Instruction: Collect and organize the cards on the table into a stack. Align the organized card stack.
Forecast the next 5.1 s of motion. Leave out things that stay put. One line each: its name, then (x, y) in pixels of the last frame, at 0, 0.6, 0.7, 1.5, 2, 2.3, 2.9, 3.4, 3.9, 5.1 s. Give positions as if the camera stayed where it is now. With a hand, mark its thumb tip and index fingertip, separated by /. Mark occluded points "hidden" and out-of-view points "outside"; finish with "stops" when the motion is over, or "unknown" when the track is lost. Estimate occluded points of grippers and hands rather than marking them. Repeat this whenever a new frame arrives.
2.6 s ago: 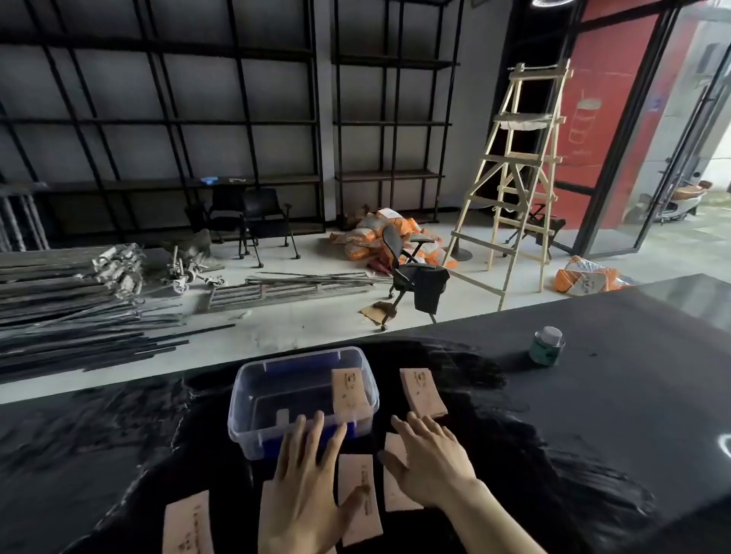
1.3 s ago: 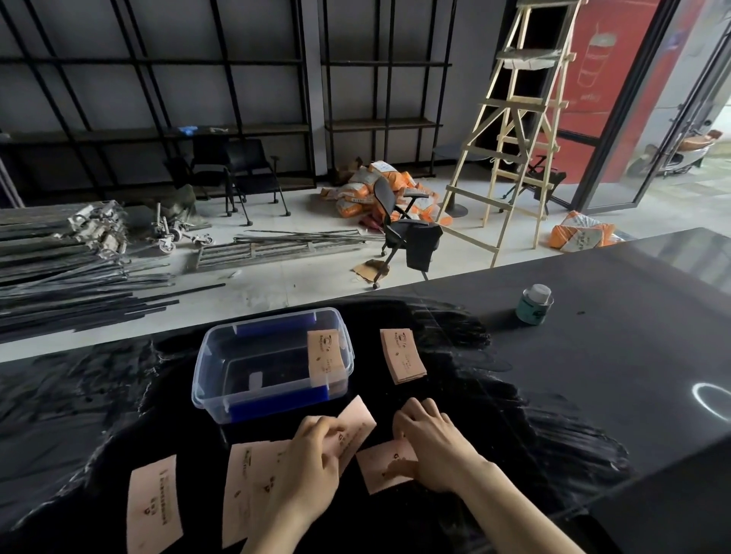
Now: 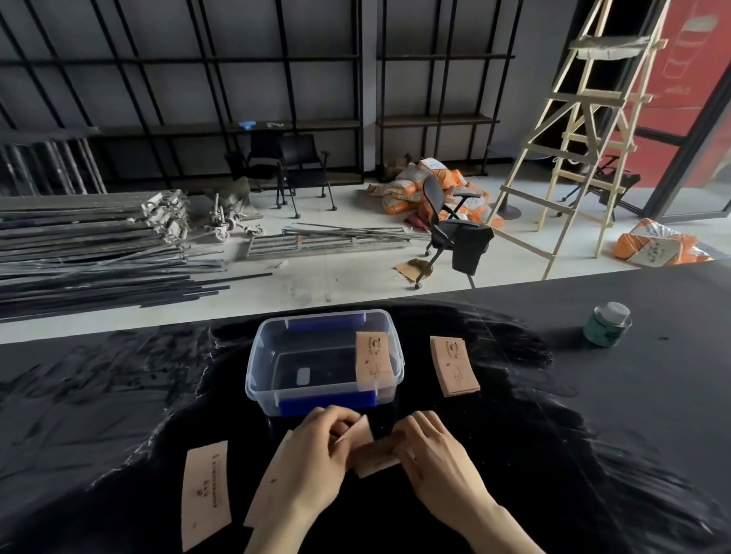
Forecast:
stack of pink cards: (378, 456) (363, 449) (362, 450) (303, 462) (270, 477) (302, 468) (452, 381) (455, 344) (466, 360) (340, 432)
pink printed card: (270, 482) (294, 456) (305, 458) hidden hidden hidden hidden hidden hidden hidden
pink printed card: (206, 493) (206, 493) (206, 493) (205, 460) (239, 454) hidden hidden hidden hidden hidden
left hand: (350, 438)/(361, 420) (315, 471)/(287, 440) (315, 467)/(298, 430) (236, 453)/(201, 431) (222, 467)/(241, 442) (298, 476)/(308, 442) (442, 395)/(433, 378) (450, 353)/(430, 345) (459, 376)/(438, 365) unknown
right hand: (398, 443)/(391, 426) (388, 441)/(382, 425) (388, 439)/(381, 425) (335, 451)/(325, 429) (296, 462)/(293, 443) (309, 465)/(307, 410) (449, 405)/(450, 394) (463, 347)/(459, 348) (470, 378)/(464, 370) (382, 410)/(344, 412)

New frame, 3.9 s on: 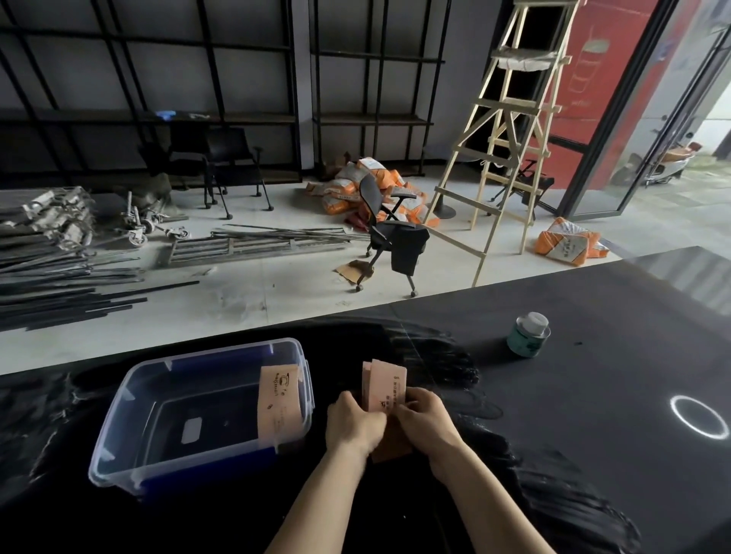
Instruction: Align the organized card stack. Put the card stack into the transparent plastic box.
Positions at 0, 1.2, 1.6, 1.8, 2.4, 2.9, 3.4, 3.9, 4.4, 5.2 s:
stack of pink cards: (386, 394) (232, 510) (230, 506) (215, 518) (249, 503) outside (191, 552) (197, 548) (200, 550) (176, 491)
right hand: (394, 410)/(387, 400) (285, 471)/(234, 483) unknown

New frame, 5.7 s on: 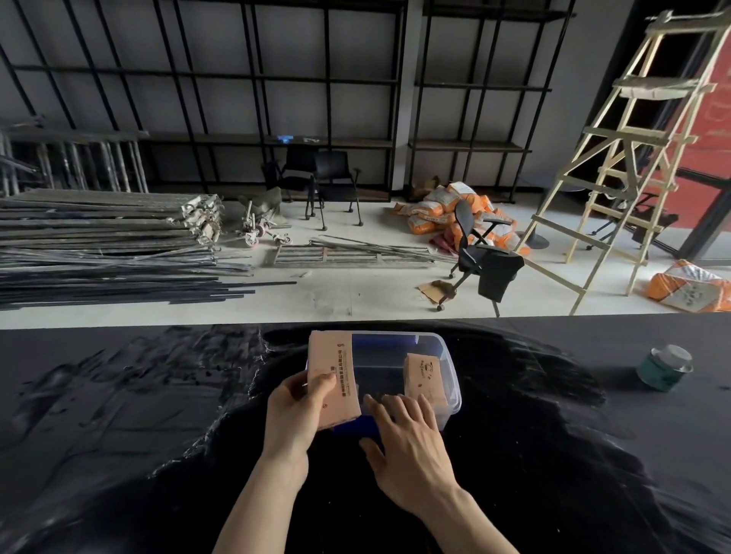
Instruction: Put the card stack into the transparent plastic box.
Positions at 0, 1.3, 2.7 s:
stack of pink cards: (333, 378) (385, 421) (397, 421)
clear plastic box with blue latches: (384, 377) (377, 419) (377, 419)
left hand: (330, 373)/(329, 369) (388, 421)/(356, 411) (396, 408)/(372, 388)
right hand: (362, 434)/(367, 390) (468, 425)/(482, 393) (469, 424)/(481, 394)

